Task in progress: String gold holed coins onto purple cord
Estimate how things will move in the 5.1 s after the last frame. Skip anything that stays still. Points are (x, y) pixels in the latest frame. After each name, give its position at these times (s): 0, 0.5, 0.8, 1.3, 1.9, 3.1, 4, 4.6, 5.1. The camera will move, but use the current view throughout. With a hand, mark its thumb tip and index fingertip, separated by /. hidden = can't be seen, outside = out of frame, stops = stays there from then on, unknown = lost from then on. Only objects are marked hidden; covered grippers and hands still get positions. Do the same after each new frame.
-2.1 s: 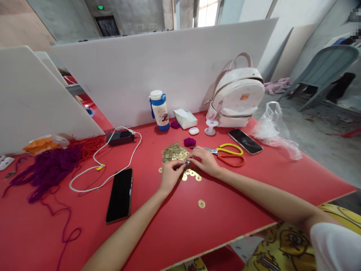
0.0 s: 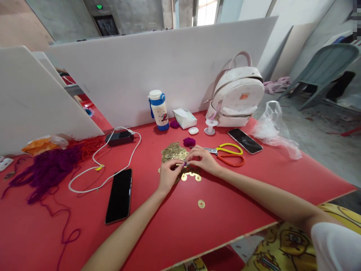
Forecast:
right hand: (186, 161)/(187, 162) (187, 159)/(187, 160) (187, 159)/(186, 159) (188, 159)/(188, 160) (185, 163)/(184, 164) (184, 168)/(190, 170) (186, 160)/(191, 168) (191, 157)/(197, 166) (192, 150)/(196, 159)

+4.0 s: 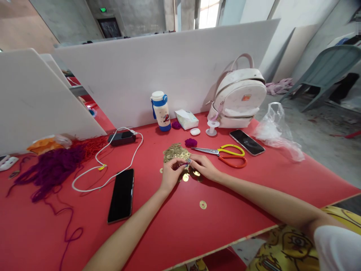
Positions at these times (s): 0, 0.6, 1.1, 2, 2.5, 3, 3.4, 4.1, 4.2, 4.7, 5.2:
scissors with yellow and orange handles: (222, 154) (222, 154) (222, 154) (220, 156) (221, 165) (222, 179) (222, 178) (221, 178) (221, 178) (214, 157) (211, 155)
gold coin tied with purple cord: (188, 164) (186, 167) (190, 166) (184, 165) (181, 163) (181, 163) (183, 164) (182, 166) (183, 166) (181, 164) (177, 164)
left hand: (187, 165)/(186, 163) (184, 167)/(182, 164) (188, 168)/(190, 163) (184, 160)/(187, 166) (182, 158)/(183, 165) (182, 158)/(183, 166) (185, 160)/(184, 170) (184, 160)/(182, 170) (184, 161)/(182, 171) (182, 159)/(184, 166) (180, 155)/(183, 156)
right hand: (188, 160)/(193, 168) (193, 158)/(198, 167) (194, 151)/(198, 160) (233, 164)/(233, 161) unknown

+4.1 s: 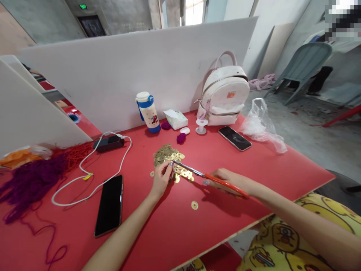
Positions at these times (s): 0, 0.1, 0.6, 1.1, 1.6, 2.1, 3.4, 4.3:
scissors with yellow and orange handles: (210, 178) (210, 178) (204, 156) (201, 155) (202, 153) (202, 153) (204, 153) (205, 152)
gold coin tied with purple cord: (173, 169) (173, 169) (171, 167) (167, 168) (146, 149) hidden (155, 134) (155, 134)
short snippet of purple cord: hidden hidden hidden (177, 164) (177, 164) (177, 164) (145, 146) (143, 146)
left hand: (173, 163)/(172, 173) (174, 163)/(172, 174) (171, 161)/(173, 168) (168, 159)/(172, 159) (145, 128)/(146, 127) (169, 141)/(171, 142) (145, 145)/(144, 139) (188, 136)/(186, 128)
right hand: (204, 186)/(221, 188) (204, 185)/(222, 187) (208, 161)/(209, 158) (205, 159)/(204, 153) (203, 157)/(202, 151) (203, 157)/(203, 150) (204, 156)/(205, 150) (210, 154)/(207, 149)

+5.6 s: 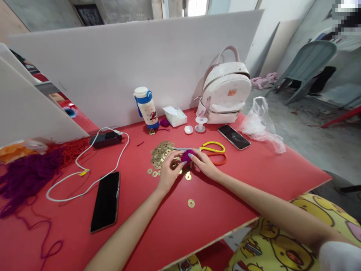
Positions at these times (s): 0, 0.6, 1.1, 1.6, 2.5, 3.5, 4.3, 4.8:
small ball of purple cord: (187, 156) (186, 158) (197, 159) (194, 163) (212, 147) (203, 156) (207, 151) (206, 160)
left hand: (184, 162)/(185, 155) (181, 160)/(183, 160) (178, 157)/(175, 162) (168, 146)/(164, 153) (153, 162)/(156, 162) (171, 144)/(170, 156) (128, 134)/(132, 142) (190, 175)/(191, 144)
right hand: (189, 155)/(189, 159) (189, 158)/(185, 156) (196, 147)/(196, 153) (192, 169)/(189, 162) (208, 138)/(207, 139) (199, 148)/(198, 148) (205, 142)/(203, 142) (202, 155)/(203, 155)

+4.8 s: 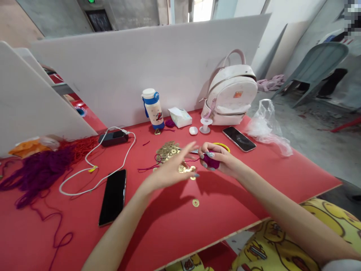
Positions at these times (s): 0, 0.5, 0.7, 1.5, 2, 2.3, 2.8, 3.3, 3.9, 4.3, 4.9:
small ball of purple cord: (212, 160) (218, 155) (200, 183) (206, 160) (211, 167) stops
left hand: (196, 174)/(197, 144) (164, 136)/(165, 149) (177, 145)/(187, 145) (157, 154)/(161, 147) (148, 186)/(137, 167) (209, 257)/(228, 258) outside outside outside outside outside
right hand: (208, 155)/(208, 155) (208, 150)/(202, 138) (194, 194)/(175, 171) (205, 164)/(201, 160) (186, 174)/(180, 165) (128, 206)/(132, 170) (111, 208)/(119, 167) (108, 210)/(119, 168) (136, 158)/(129, 150) (131, 214)/(121, 215) (133, 200)/(124, 192)

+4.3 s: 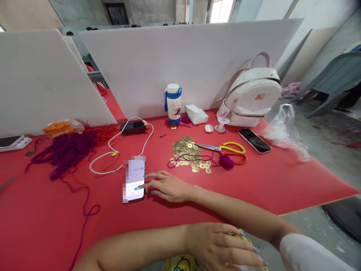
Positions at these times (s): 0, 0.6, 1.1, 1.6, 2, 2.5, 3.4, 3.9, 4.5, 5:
small ball of purple cord: (227, 162) (227, 162) (227, 162) (226, 161) (226, 160) (238, 160) (246, 162) (247, 164) (225, 165) (255, 159)
left hand: outside outside/(247, 270) (232, 243)/(239, 236) (191, 167)/(196, 156) (203, 177)/(201, 158) (196, 171)/(197, 157) (169, 160)/(167, 158) (145, 174)/(142, 173) (140, 181)/(138, 176) (163, 188)/(166, 183)
right hand: (152, 193)/(144, 193) (153, 182)/(145, 174) (151, 164)/(143, 158) (202, 148)/(197, 147) (225, 164)/(220, 157) (233, 157)/(228, 156) (241, 153)/(235, 157) (236, 163)/(236, 164) (220, 164)/(218, 164) (249, 158)/(247, 157)

